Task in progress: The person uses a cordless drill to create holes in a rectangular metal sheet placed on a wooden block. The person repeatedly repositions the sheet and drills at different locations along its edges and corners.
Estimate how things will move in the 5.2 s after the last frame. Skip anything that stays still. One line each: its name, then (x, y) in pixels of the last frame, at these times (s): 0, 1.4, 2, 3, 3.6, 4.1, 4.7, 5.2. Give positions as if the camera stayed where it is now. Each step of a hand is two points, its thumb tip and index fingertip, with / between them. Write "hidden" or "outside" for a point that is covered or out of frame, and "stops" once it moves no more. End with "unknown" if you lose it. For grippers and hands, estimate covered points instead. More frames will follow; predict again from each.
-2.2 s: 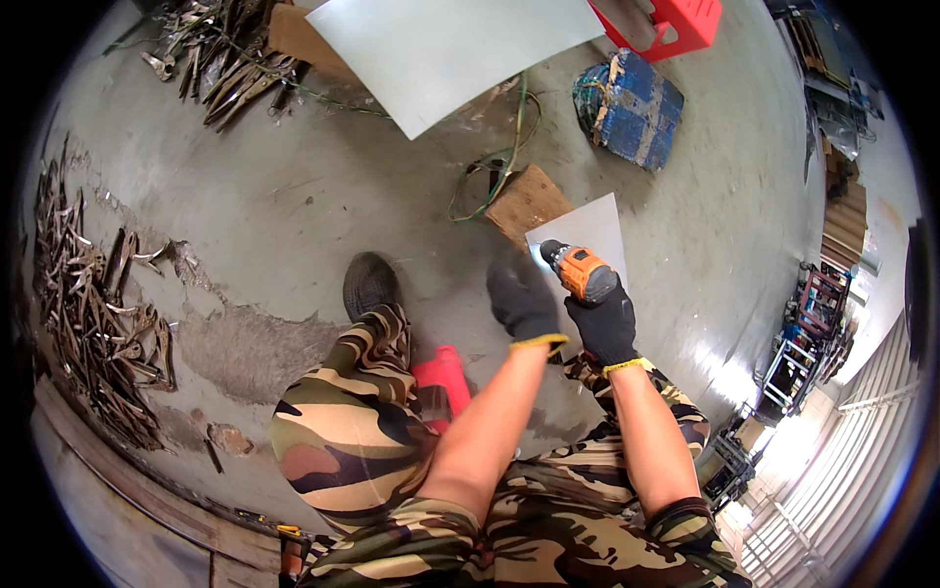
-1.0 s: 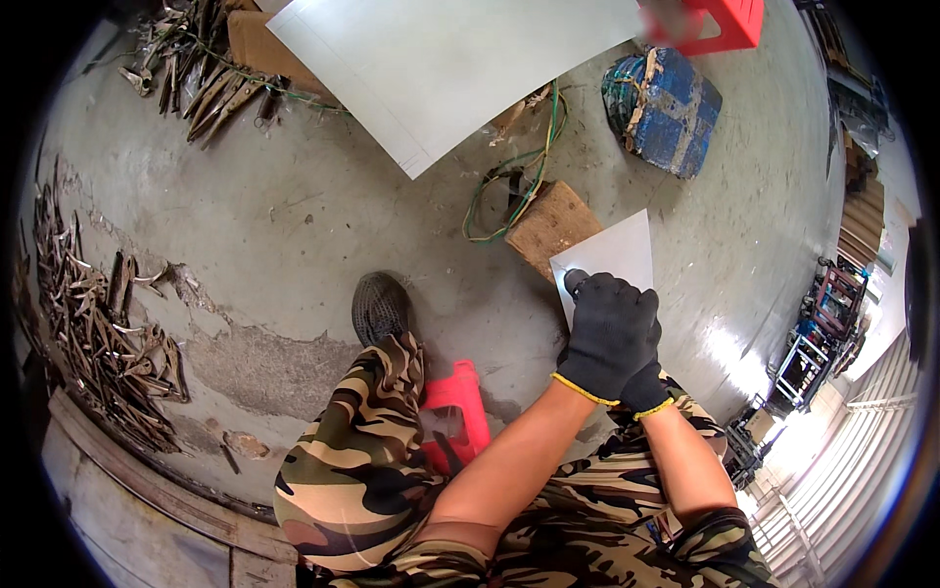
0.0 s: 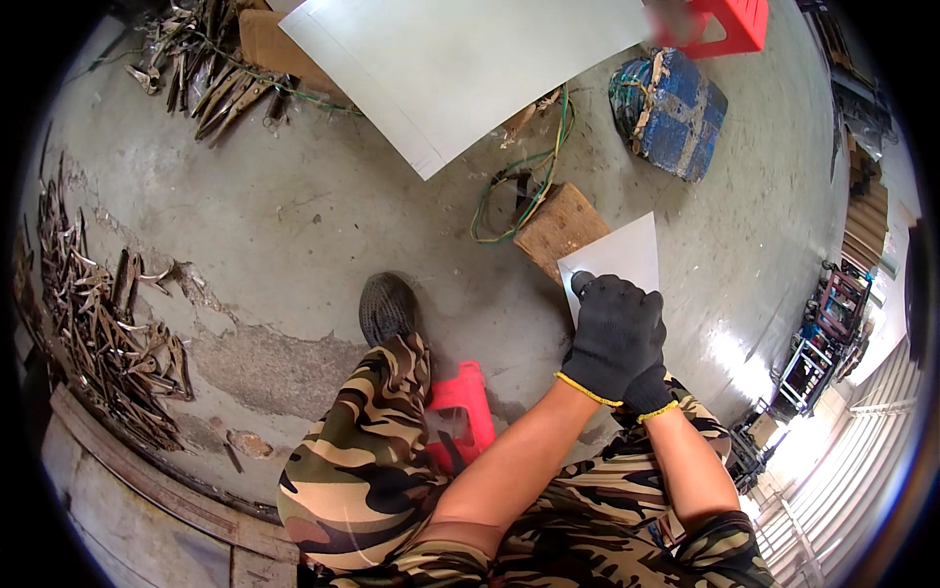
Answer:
orange cordless drill: (590, 288) (614, 280) (590, 273) (587, 275) (588, 277) stops
small rectangular metal sheet: (617, 265) (597, 285) (613, 267) stops
left hand: (653, 319)/(648, 309) (531, 282)/(530, 276) (655, 293)/(645, 288) (658, 288)/(648, 286) (658, 296)/(651, 288) stops
right hand: (584, 310)/(594, 304) (602, 318)/(603, 303) (624, 293)/(615, 270) (618, 311)/(619, 286) (613, 316)/(615, 292) (597, 299)/(602, 291) (589, 296)/(594, 302) (591, 304)/(598, 301)

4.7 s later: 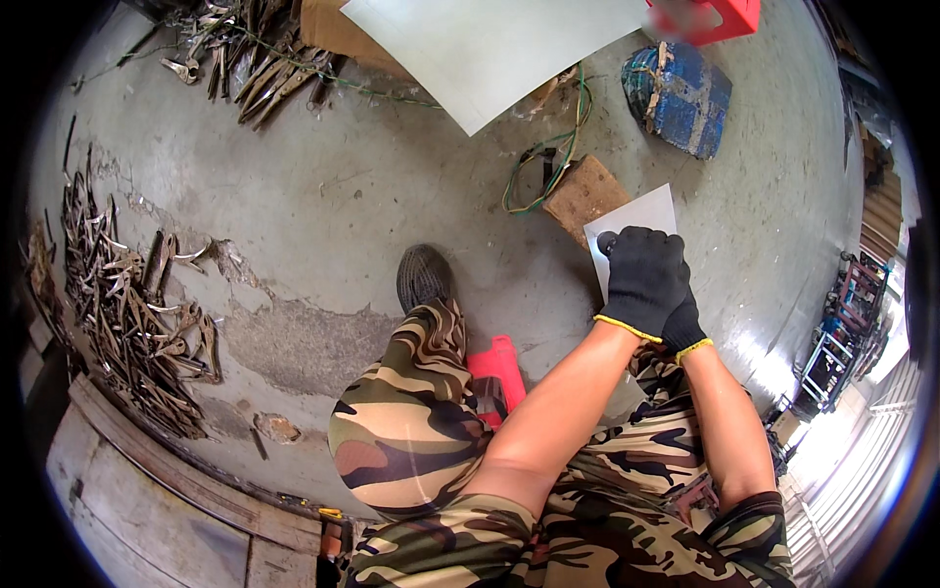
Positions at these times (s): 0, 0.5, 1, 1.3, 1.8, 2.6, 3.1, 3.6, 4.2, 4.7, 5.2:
orange cordless drill: (613, 245) (611, 247) (612, 246) (613, 247) (634, 268) (636, 262) (714, 322) (739, 320) (734, 322) (717, 313) (668, 294)
small rectangular metal sheet: (633, 229) (633, 229) (633, 229) (633, 229) (633, 229) (642, 244) (635, 268) (639, 264) (653, 256) (638, 253) (644, 254)
left hand: (677, 262)/(673, 254) (675, 262)/(672, 254) (677, 263)/(673, 256) (677, 263)/(673, 257) (597, 239)/(588, 239) (591, 249)/(582, 251) (582, 257)/(569, 252) (570, 255)/(563, 244) (476, 245)/(502, 244) (551, 224)/(531, 227) (565, 235)/(544, 242)
right hand: (614, 255)/(618, 262) (616, 263)/(622, 261) (611, 266)/(618, 263) (615, 273)/(622, 268) (620, 297)/(629, 280) (614, 286)/(630, 275) (681, 342)/(688, 320) (712, 338)/(712, 316) (704, 341)/(709, 313) (689, 331)/(696, 315) (646, 315)/(655, 295)

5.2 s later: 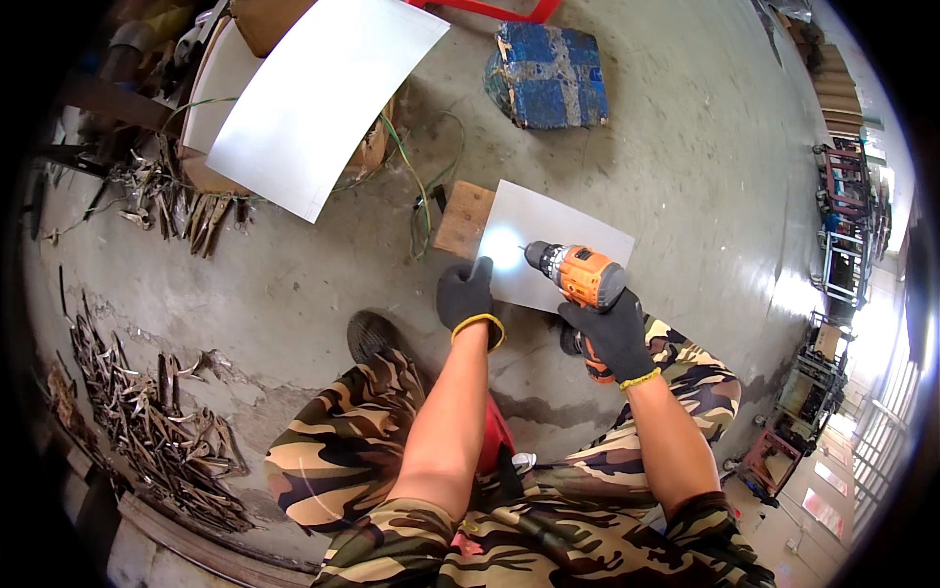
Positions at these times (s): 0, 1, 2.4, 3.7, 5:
orange cordless drill: (585, 276) (522, 246) (519, 244) (508, 245) (516, 246)
small rectangular metal sheet: (552, 247) (533, 246) stops
left hand: (478, 259)/(466, 272) (606, 255)/(579, 226) (588, 236)/(571, 231) (581, 243)/(571, 242) (579, 243)/(571, 241)
right hand: (565, 307)/(573, 283) (596, 267)/(574, 256) (593, 258)/(574, 245) (536, 252)/(533, 249) (550, 266)/(549, 261)

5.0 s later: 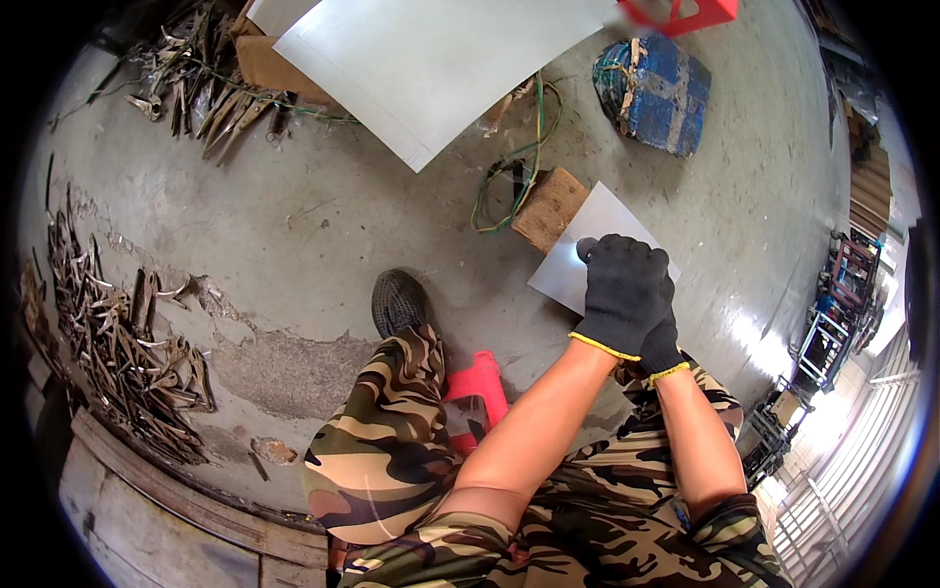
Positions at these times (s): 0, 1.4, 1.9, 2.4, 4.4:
orange cordless drill: (590, 251) (591, 251) (589, 251) (617, 263) (626, 344)
left hand: (660, 275)/(654, 271) (662, 273)/(654, 269) (661, 274)/(653, 269) (567, 257)/(530, 251) (485, 266)/(487, 266)
right hand: (611, 280)/(610, 274) (610, 291)/(613, 273) (605, 299)/(611, 274) (597, 292)/(609, 279) (602, 371)/(610, 353)

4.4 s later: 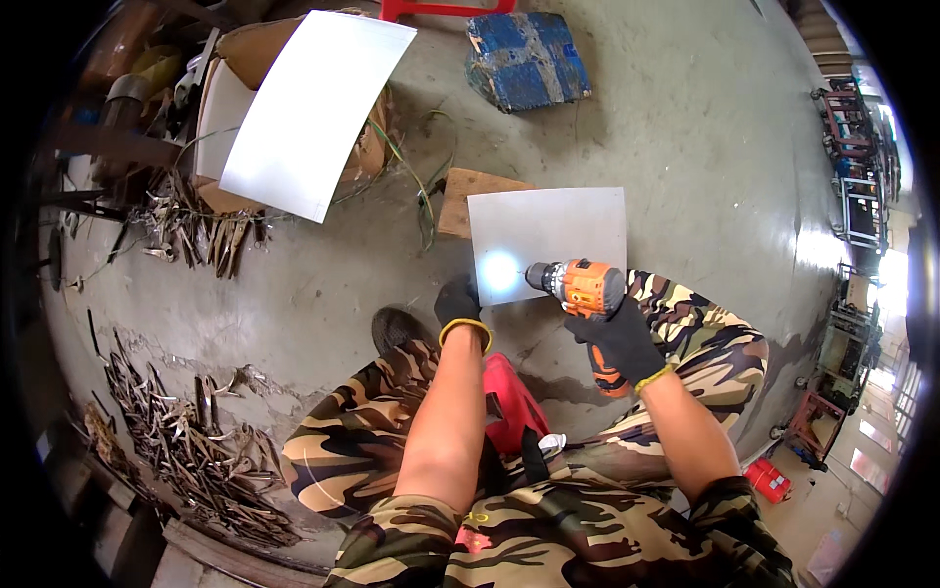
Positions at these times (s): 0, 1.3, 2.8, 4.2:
orange cordless drill: (585, 288) (546, 304) (522, 312) (523, 304)
left hand: (459, 282)/(463, 282) (461, 279)/(478, 276) (487, 270)/(482, 282) (488, 270)/(485, 275)
right hand: (570, 323)/(575, 304) (531, 333)/(537, 325) (525, 329)/(534, 318) (525, 327)/(530, 318)

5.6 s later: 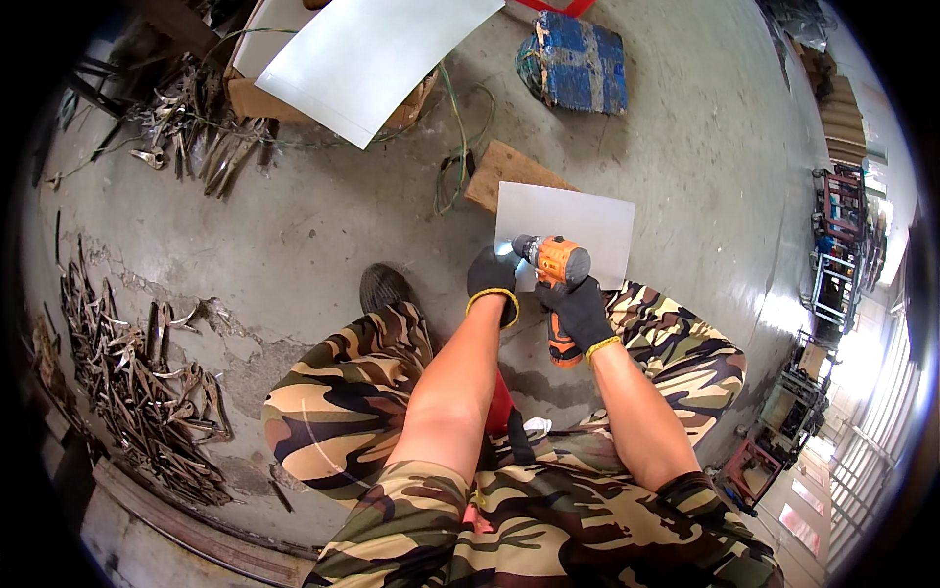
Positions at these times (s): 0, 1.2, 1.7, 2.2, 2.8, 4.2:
orange cordless drill: (557, 262) (540, 255) (633, 275) (634, 310) (608, 331) (606, 314)
small rectangular metal sheet: (566, 235) (567, 235) (555, 241) (516, 228) (512, 223) (487, 227)
left hand: (514, 253)/(503, 253) (515, 254)/(503, 256) (511, 252)/(488, 249) (445, 200)/(419, 200) (497, 242)/(495, 247) (468, 240)/(454, 241)
right hand: (540, 291)/(546, 290) (538, 279)/(544, 267) (608, 304)/(612, 291) (609, 327)/(614, 321) (581, 347)/(585, 343) (579, 329)/(583, 327)

